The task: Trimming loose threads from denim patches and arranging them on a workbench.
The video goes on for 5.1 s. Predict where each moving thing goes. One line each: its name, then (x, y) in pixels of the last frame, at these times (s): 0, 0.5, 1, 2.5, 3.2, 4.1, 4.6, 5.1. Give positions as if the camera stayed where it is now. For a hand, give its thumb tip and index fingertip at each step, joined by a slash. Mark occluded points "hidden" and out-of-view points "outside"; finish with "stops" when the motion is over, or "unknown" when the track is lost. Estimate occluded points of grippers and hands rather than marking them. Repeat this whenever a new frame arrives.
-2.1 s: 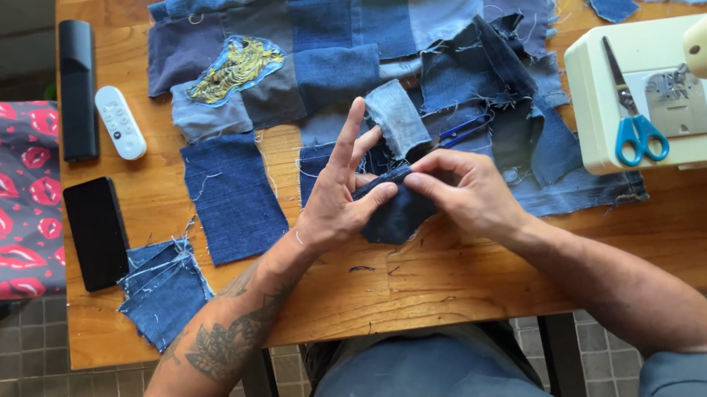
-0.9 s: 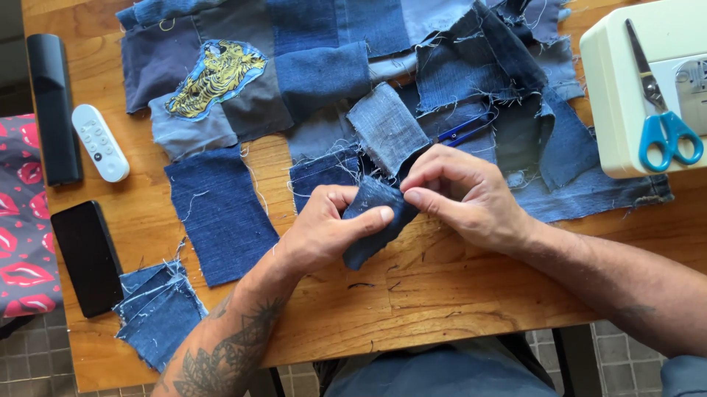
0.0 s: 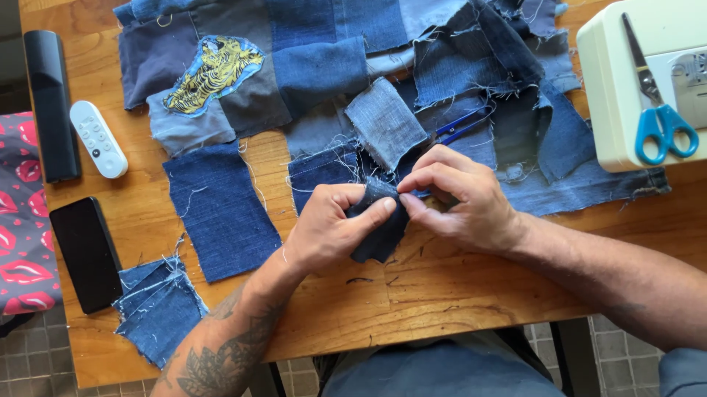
small dark denim patch: (381, 224) (397, 243) (390, 234) (376, 217) (381, 218) (403, 227) (404, 230) (394, 221)
left hand: (390, 199)/(377, 228) (400, 214)/(370, 237) (391, 209)/(387, 230) (388, 201)/(370, 230) (386, 209)/(379, 230) (377, 221)/(390, 238) (385, 263)/(397, 269) (385, 256)/(395, 254)
right hand: (402, 196)/(401, 188) (404, 203)/(413, 202) (403, 202)/(410, 196) (465, 125)/(456, 115) (449, 138)/(447, 149) (439, 236)/(438, 238) (428, 251)/(432, 249) (407, 243)/(407, 249)

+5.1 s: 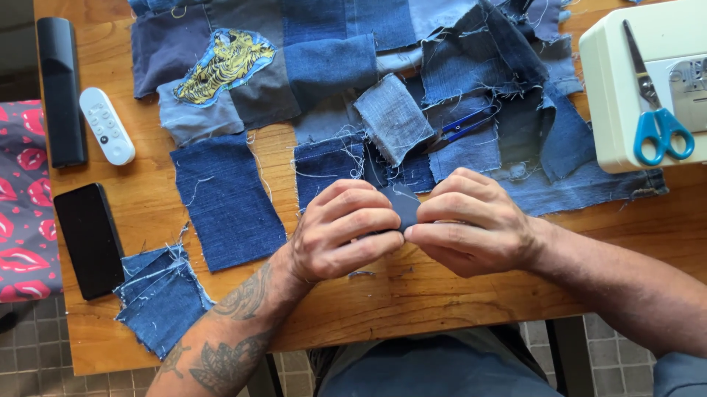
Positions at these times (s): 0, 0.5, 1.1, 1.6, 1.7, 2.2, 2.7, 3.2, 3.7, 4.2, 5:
small dark denim patch: (402, 207) (401, 199) (397, 197) (401, 200) (401, 199) (396, 196) (396, 199) (397, 195) (387, 188) (397, 194) (396, 195)
left hand: (394, 239)/(402, 240) (388, 216)/(401, 221) (378, 210)/(390, 220) (389, 218)/(391, 222) (388, 216)/(392, 220) (380, 207)/(387, 214) (379, 202)/(392, 206) (377, 208)/(391, 204) (361, 197)/(384, 191) (379, 229)/(374, 228) (377, 227)/(375, 228)
right hand: (415, 230)/(414, 236) (415, 223)/(412, 211) (499, 123)/(480, 155) (415, 204)/(418, 206) (414, 218)/(416, 206) (435, 205)/(434, 205) (454, 160)/(457, 165) (427, 207)/(421, 210) (447, 191)/(447, 186) (401, 215)/(405, 199) (398, 212)/(404, 213)

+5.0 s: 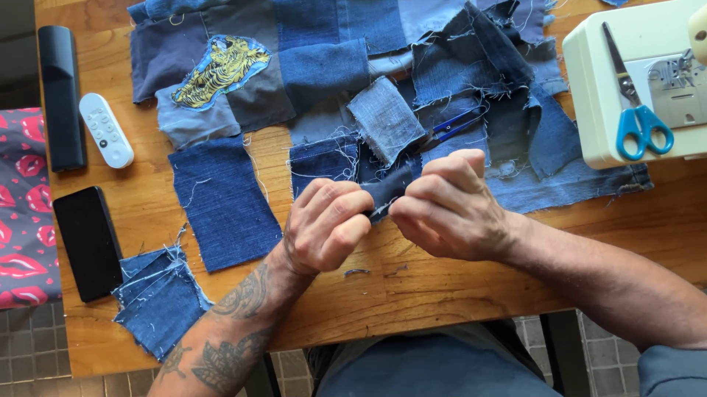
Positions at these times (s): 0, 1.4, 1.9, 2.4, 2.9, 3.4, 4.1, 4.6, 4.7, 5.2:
small dark denim patch: (388, 190) (355, 174) (360, 178) (395, 177) (402, 218) (406, 211) (389, 198) (379, 172) (378, 171) (371, 166)
left hand: (370, 220)/(368, 223) (347, 174)/(355, 165) (344, 192)/(362, 178) (380, 207)/(388, 199) (393, 198)/(398, 195) (392, 191)/(397, 189) (373, 167)/(382, 168) (362, 168)/(376, 155) (359, 167)/(370, 152) (348, 172)/(357, 158)
right hand: (390, 207)/(396, 208) (419, 236)/(418, 198) (469, 152)/(466, 164) (390, 200)/(396, 200) (410, 173)/(413, 166) (396, 176)/(401, 175) (413, 160)/(418, 158) (369, 198)/(375, 198) (372, 203)/(377, 199) (369, 193)/(370, 185)

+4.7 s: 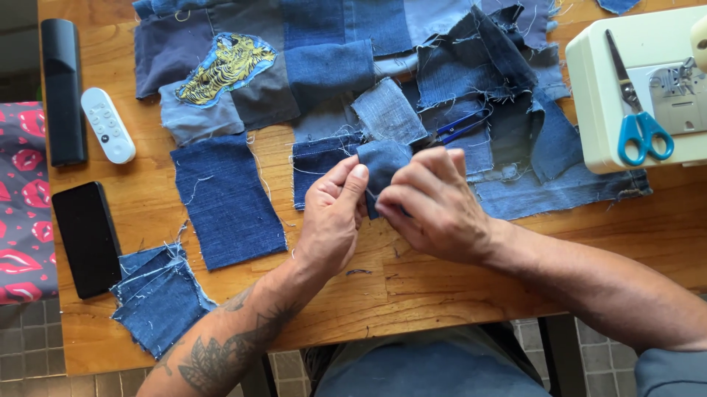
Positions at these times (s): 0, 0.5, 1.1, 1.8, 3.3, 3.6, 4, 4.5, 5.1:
small dark denim patch: (382, 171) (375, 167) (357, 164) (374, 185) (364, 186) (369, 189) (372, 191) (374, 199) (374, 197)
left hand: (362, 167)/(374, 152) (351, 173)/(360, 159) (318, 145)/(331, 134) (379, 179)/(367, 158) (385, 178)/(375, 173) (394, 185)/(388, 178) (397, 191)/(397, 178) (383, 185)/(384, 192) (381, 173)/(380, 184)
right hand: (377, 203)/(382, 199) (374, 193)/(375, 185) (483, 178)/(457, 177) (405, 159)/(416, 158) (431, 138)/(433, 142) (402, 172)/(410, 161) (406, 171)/(406, 170) (394, 176)/(393, 177) (405, 169)/(404, 155)

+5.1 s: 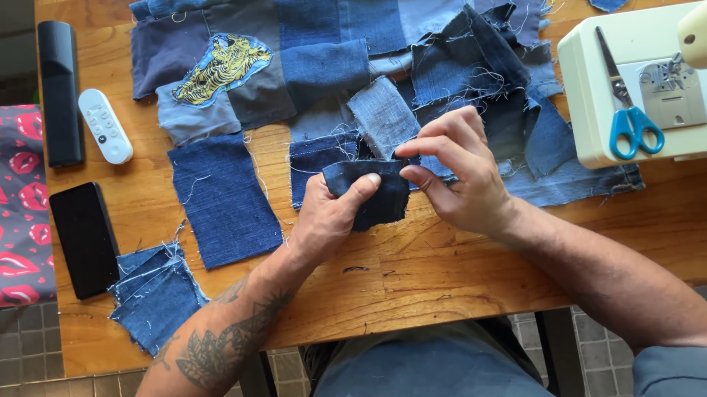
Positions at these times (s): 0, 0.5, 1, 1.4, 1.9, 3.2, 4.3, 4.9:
small dark denim patch: (371, 193) (368, 190) (363, 173) (363, 177) (384, 193) (386, 196) (389, 203) (384, 207)
left hand: (377, 170)/(377, 181) (375, 163)/(376, 171) (362, 151)/(367, 155) (379, 166)/(371, 150) (385, 176)/(382, 172) (380, 168)/(385, 177) (399, 188)/(394, 197) (397, 195)/(394, 201)
right hand: (401, 165)/(400, 151) (396, 184)/(399, 151) (398, 171)/(401, 156) (404, 160)/(399, 150) (402, 187)/(401, 188) (402, 169)/(406, 161) (420, 161)/(423, 166) (403, 182)/(408, 186)

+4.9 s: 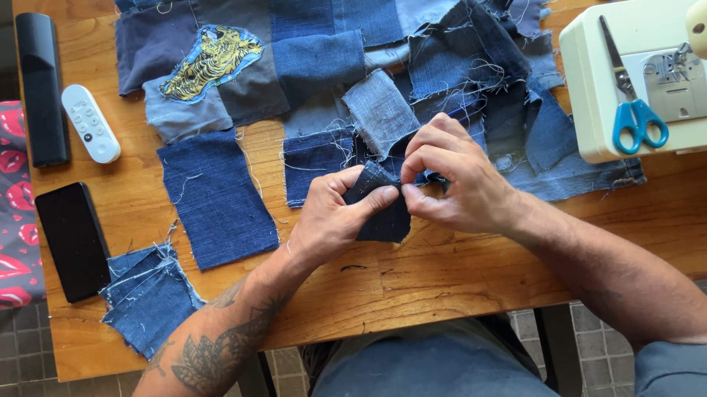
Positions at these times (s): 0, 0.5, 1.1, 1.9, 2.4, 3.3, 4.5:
small dark denim patch: (380, 205) (382, 204) (377, 201) (381, 201) (370, 190) (364, 190) (339, 175)
blue thread snips: (448, 123) (448, 123) (448, 123) (448, 123) (448, 123) (448, 123) (406, 171)
left hand: (394, 192)/(391, 198) (394, 191)/(388, 199) (396, 182)/(388, 195) (389, 181)/(383, 191) (372, 163)/(371, 165) (383, 172)/(377, 151) (365, 167)/(336, 143)
right hand: (400, 180)/(405, 184) (410, 179)/(412, 183) (400, 180)/(406, 174) (409, 163)/(408, 171) (404, 179)/(395, 147) (458, 107)/(461, 109) (415, 178)/(390, 167)

